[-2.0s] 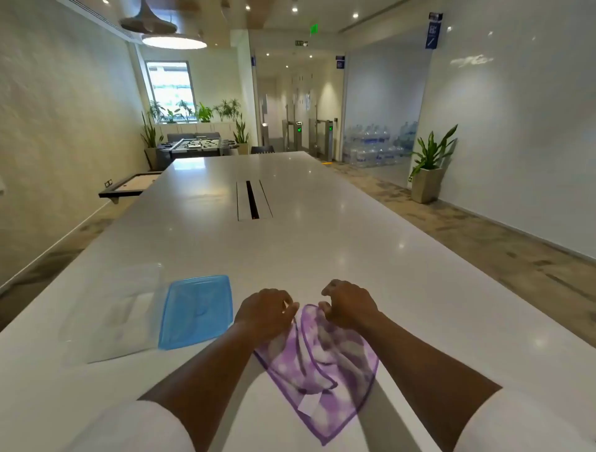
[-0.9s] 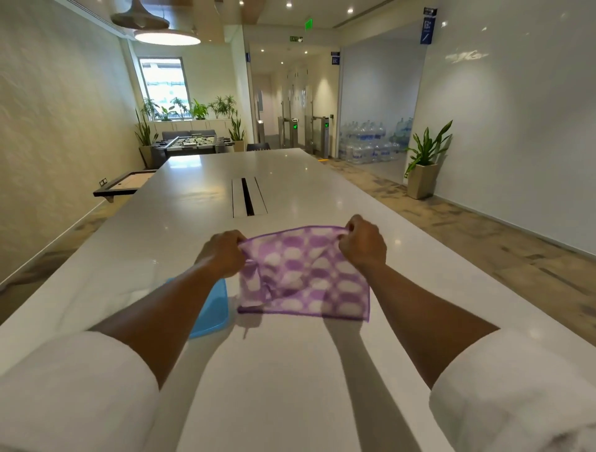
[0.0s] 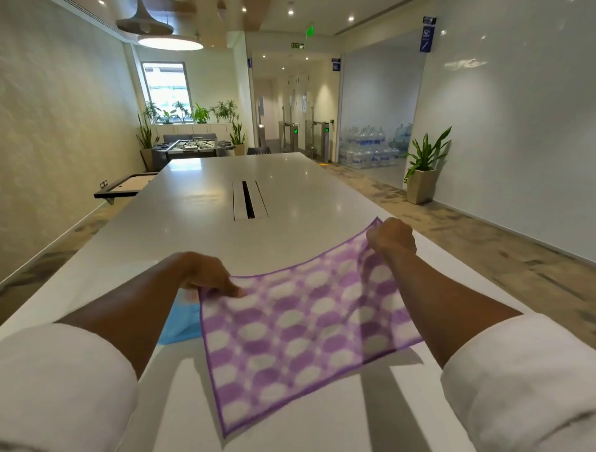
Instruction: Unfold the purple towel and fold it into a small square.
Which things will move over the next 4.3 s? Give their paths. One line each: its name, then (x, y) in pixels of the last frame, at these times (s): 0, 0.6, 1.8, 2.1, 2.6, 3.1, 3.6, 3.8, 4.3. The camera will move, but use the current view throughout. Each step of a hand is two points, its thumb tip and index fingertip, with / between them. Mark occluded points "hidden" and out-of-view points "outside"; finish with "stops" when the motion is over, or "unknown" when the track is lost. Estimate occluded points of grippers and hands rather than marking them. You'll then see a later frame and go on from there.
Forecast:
purple patterned towel: (303, 326) (302, 333) (297, 338) (294, 335) (266, 291) (257, 268) (258, 262) (255, 261) (282, 250)
left hand: (244, 294)/(229, 299) (240, 299)/(216, 311) (279, 253)/(278, 256) (278, 250)/(276, 252) (264, 216)/(270, 219) (243, 190)/(248, 189) (227, 187)/(228, 186) (226, 186)/(227, 185) (218, 198)/(221, 202)
right hand: (378, 230)/(382, 230) (376, 253)/(380, 256) (283, 259)/(283, 261) (287, 258)/(278, 257) (296, 253)/(287, 233) (287, 249)/(291, 239) (298, 244)/(302, 229) (299, 245)/(303, 241) (315, 185)/(320, 200)

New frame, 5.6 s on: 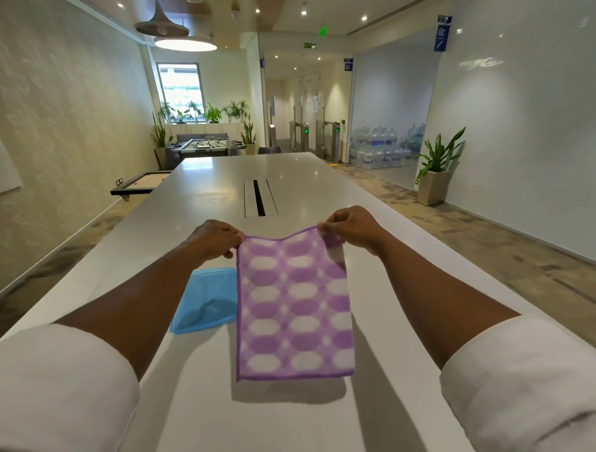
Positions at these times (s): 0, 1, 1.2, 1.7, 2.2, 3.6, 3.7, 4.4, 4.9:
purple patterned towel: (294, 306) (281, 309) (280, 309) (281, 306) (287, 307) (292, 309) (296, 310) (306, 323) (298, 333)
left hand: (242, 236)/(244, 242) (233, 313)/(237, 316) (231, 317)/(234, 321) (233, 317)/(235, 321) (275, 289)/(277, 280) (297, 305)/(285, 289) (298, 302)/(288, 291) (286, 294)/(294, 305) (286, 293)/(288, 306)
right hand: (321, 225)/(324, 233) (325, 322)/(320, 317) (326, 326)/(319, 321) (324, 328)/(315, 323) (299, 303)/(303, 290) (311, 304)/(318, 306) (314, 306)/(321, 307) (303, 298)/(313, 298) (282, 320)/(282, 317)

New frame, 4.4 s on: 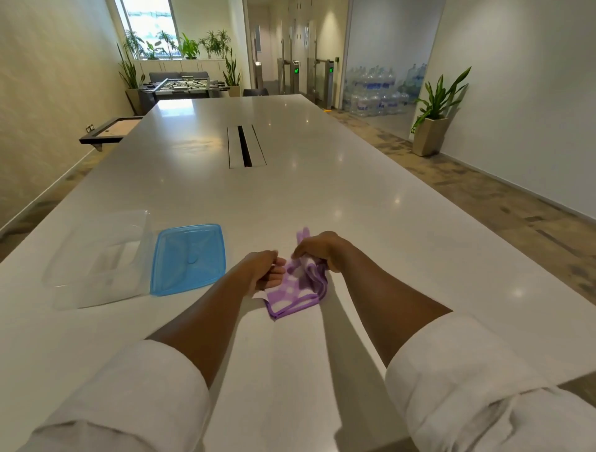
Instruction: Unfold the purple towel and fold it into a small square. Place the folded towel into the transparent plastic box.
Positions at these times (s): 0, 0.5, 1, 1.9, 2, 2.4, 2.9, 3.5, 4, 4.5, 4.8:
purple patterned towel: (298, 282) (287, 294) (284, 291) (282, 313) (281, 311) (275, 276) (270, 266) (230, 246) (170, 228) (37, 218) (14, 228)
left hand: (276, 253)/(285, 264) (275, 251)/(279, 265) (274, 256)/(266, 245) (292, 258)/(288, 245) (287, 254)/(283, 246) (275, 253)/(267, 265) (266, 253)/(264, 250) (237, 221)/(240, 230) (178, 205)/(184, 204) (82, 186)/(95, 197) (57, 201)/(56, 206)
right hand: (294, 257)/(305, 256) (272, 281)/(271, 278) (271, 276)/(281, 252) (264, 314)/(276, 253) (266, 308)/(277, 251) (269, 292)/(281, 242) (270, 279)/(266, 257) (261, 252)/(244, 231) (212, 212)/(230, 198) (133, 196)/(136, 197) (114, 204)/(113, 203)

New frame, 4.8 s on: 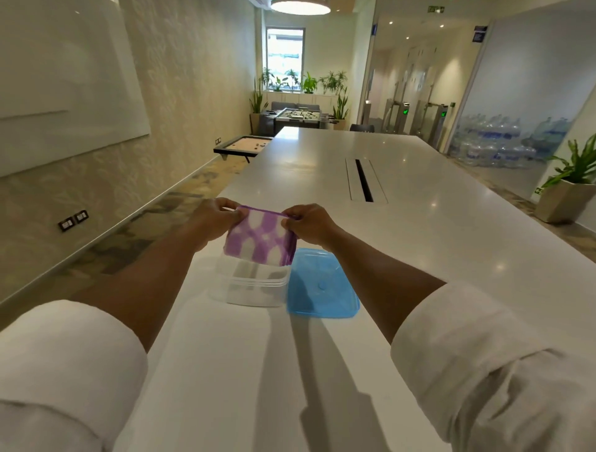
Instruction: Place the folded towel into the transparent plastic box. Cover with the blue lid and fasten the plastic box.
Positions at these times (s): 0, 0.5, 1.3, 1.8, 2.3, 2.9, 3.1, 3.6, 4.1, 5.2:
purple patterned towel: (261, 237) (256, 258) (260, 271) stops
blue plastic lid: (321, 283) (321, 283) (321, 283) (321, 283) (327, 286) (329, 273) (328, 260) (308, 239) (280, 234) (257, 246)
left hand: (247, 208)/(243, 213) (242, 237)/(244, 236) (246, 257)/(247, 255) (299, 232)/(305, 233) (328, 273)/(326, 267) (361, 248)/(340, 264) (355, 237)/(341, 247) (301, 221)/(303, 219) (262, 215)/(261, 221) (229, 232)/(229, 247)
right hand: (285, 221)/(282, 219) (282, 242)/(273, 239) (285, 245)/(276, 242) (324, 243)/(319, 236) (357, 272)/(356, 275) (356, 262)/(349, 260) (357, 239)/(342, 242) (336, 236)/(336, 244) (307, 239)/(308, 246) (289, 241)/(291, 242)

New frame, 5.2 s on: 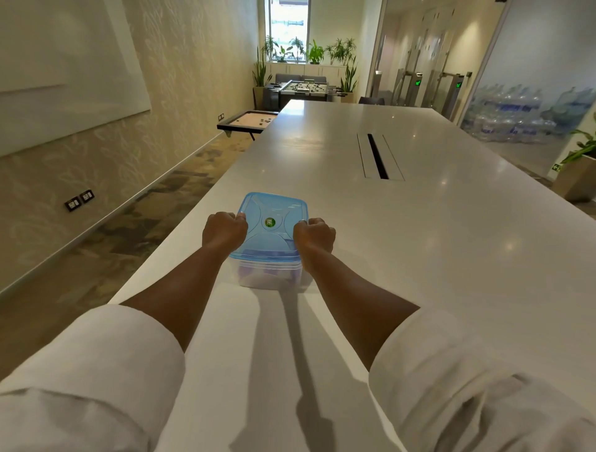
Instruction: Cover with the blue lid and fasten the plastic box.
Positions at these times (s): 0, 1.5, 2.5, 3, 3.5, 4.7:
left hand: (240, 212)/(241, 228) (247, 208)/(241, 223) (250, 202)/(247, 208) (251, 202)/(250, 209) (253, 201)/(252, 209) (261, 198)/(254, 205)
right hand: (305, 221)/(306, 222) (307, 224)/(310, 232) (308, 216)/(315, 223) (305, 206)/(313, 216) (306, 207)/(305, 220) (313, 213)/(316, 231)

